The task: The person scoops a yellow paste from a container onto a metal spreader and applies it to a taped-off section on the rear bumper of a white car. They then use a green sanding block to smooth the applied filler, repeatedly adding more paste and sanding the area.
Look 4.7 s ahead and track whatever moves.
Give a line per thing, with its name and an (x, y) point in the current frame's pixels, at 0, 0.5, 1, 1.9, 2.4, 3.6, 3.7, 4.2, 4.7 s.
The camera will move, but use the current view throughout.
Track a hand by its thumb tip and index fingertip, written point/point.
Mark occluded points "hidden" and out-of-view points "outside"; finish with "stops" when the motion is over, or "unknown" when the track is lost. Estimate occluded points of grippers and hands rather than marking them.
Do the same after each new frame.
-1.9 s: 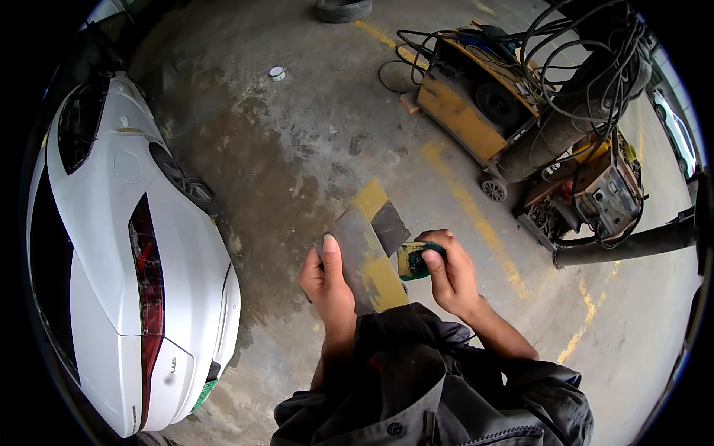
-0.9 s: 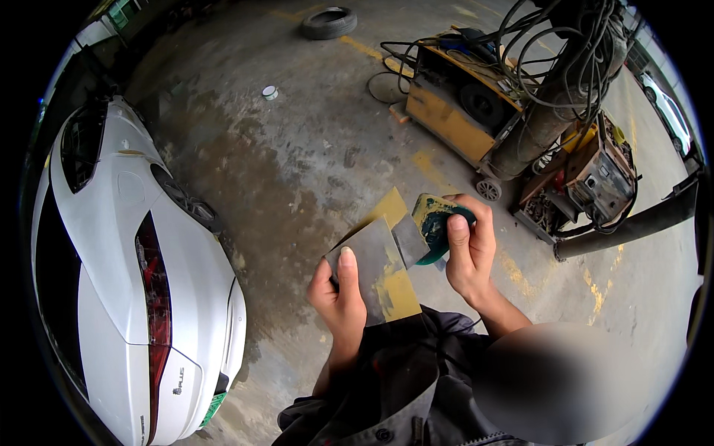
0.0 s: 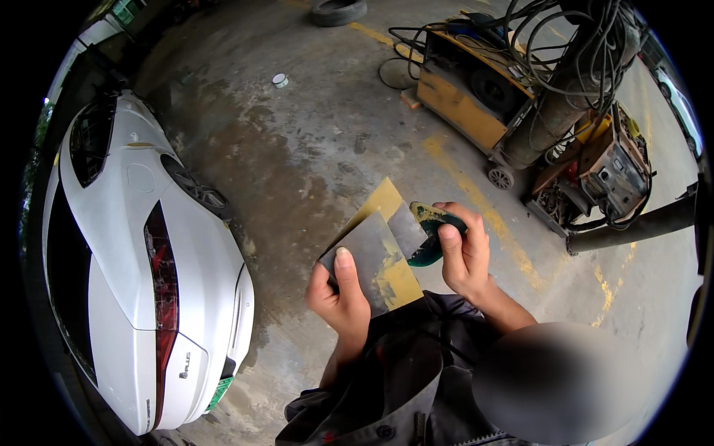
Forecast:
metal spreader with yellow paste patch: (376, 263) (372, 270) (395, 286) (377, 298) (376, 308) (381, 310) (377, 307) (379, 307) (373, 314)
metal spreader with yellow edge stripe: (395, 212) (395, 227) (421, 248) (403, 258) (400, 268) (404, 270) (400, 269) (398, 263) (395, 270)
green paste-smeared sanding block: (433, 232) (448, 221) (456, 219) (438, 267) (430, 277) (450, 236) (444, 243) (445, 261) (439, 278)
left hand: (342, 256)/(354, 261) (335, 249)/(351, 255) (367, 258)/(385, 264) (345, 270)/(363, 273) (342, 286)/(359, 283) (346, 288)/(363, 293) (347, 285)/(363, 290) (346, 296)/(357, 299) (338, 308)/(351, 306)
right hand: (442, 230)/(445, 208) (470, 202)/(459, 191) (468, 212)/(476, 200) (452, 261)/(453, 245) (436, 282)/(440, 263) (477, 233)/(476, 213) (468, 243)/(469, 221) (452, 269)/(447, 234) (438, 287)/(434, 260)

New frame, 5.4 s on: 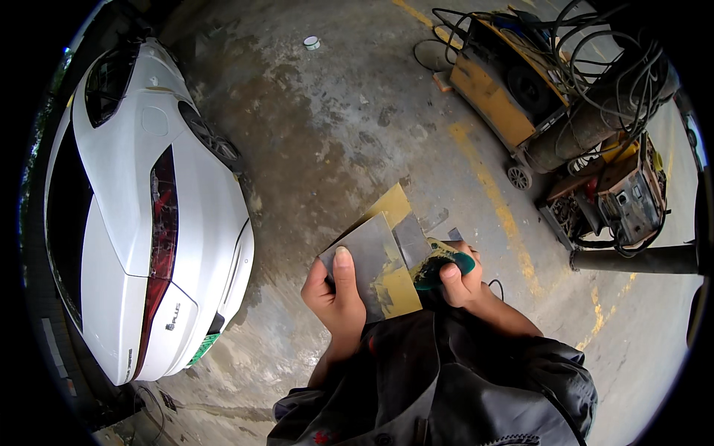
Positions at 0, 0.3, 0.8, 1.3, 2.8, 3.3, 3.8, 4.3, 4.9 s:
metal spreader with yellow paste patch: (377, 268) (390, 275) (351, 261) (350, 261) (384, 119) (393, 45) (398, 16) (396, 4) (295, 17)
metal spreader with yellow edge stripe: (402, 221) (425, 239) (374, 226) (362, 230) (411, 99) (415, 42) (408, 19) outside (318, 4)
green paste-smeared sanding block: (442, 264) (486, 203) (459, 205) (440, 223) (426, 15) outside (521, 1) outside hidden
left hand: (339, 253)/(354, 255) (372, 240)/(390, 238) (363, 239)/(365, 257) (348, 233)/(367, 246) (379, 96)/(396, 100) (395, 37)/(399, 39) (397, 12)/(401, 19) outside/(394, 2) (274, 20)/(282, 21)
right hand: (437, 270)/(433, 246) (483, 196)/(464, 188) (463, 191)/(458, 183) (449, 206)/(441, 202) (450, 80)/(448, 81) (447, 45)/(449, 49) (528, 13)/(537, 17) (446, 2)/(443, 3) (334, 2)/outside

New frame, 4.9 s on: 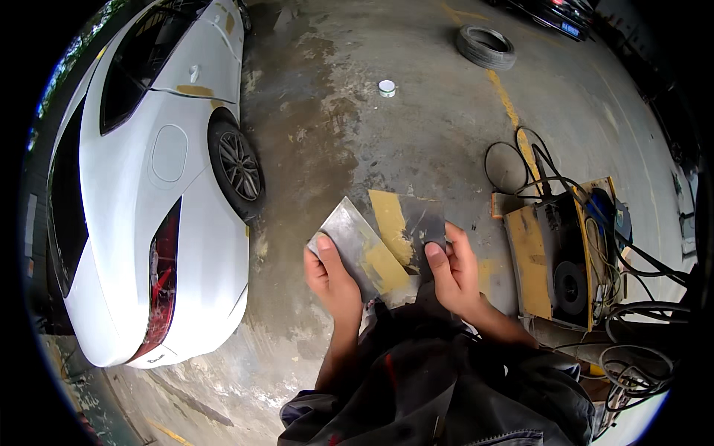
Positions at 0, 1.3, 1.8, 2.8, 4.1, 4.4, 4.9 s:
metal spreader with yellow paste patch: (359, 250) (359, 233) (384, 235) (422, 265) (381, 232) (407, 242) (408, 257)
metal spreader with yellow edge stripe: (407, 229) (437, 237) (447, 216) hidden (455, 260) (456, 257) (448, 260)
left hand: (324, 244)/(338, 237) (328, 255)/(325, 226) (369, 264)/(357, 237) (407, 226)/(424, 235) (342, 228)/(356, 230) (384, 250)/(386, 228) (375, 246)/(387, 255)
right hand: (432, 250)/(431, 224) (448, 240)/(459, 230) (458, 223)/(469, 213) (473, 202)/(453, 217) (460, 271)/(468, 258) (462, 263)/(471, 253) (453, 283)/(462, 265)

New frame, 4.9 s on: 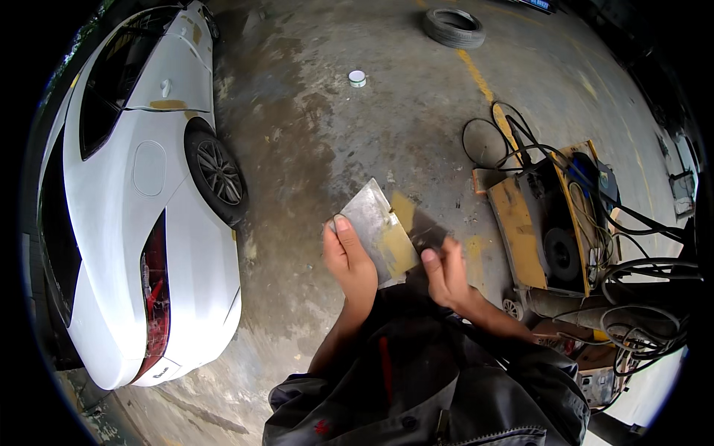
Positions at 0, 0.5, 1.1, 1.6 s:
metal spreader with yellow paste patch: (377, 231) (378, 228) (410, 247) (425, 250)
metal spreader with yellow edge stripe: (419, 231) (403, 243) (429, 244) (476, 246)
left hand: (342, 224)/(357, 233) (365, 220)/(363, 207) (399, 227)/(392, 238) (433, 246)/(421, 257)
right hand: (429, 253)/(435, 234) (422, 238)/(420, 218) (438, 245)/(441, 234) (481, 248)/(486, 243)

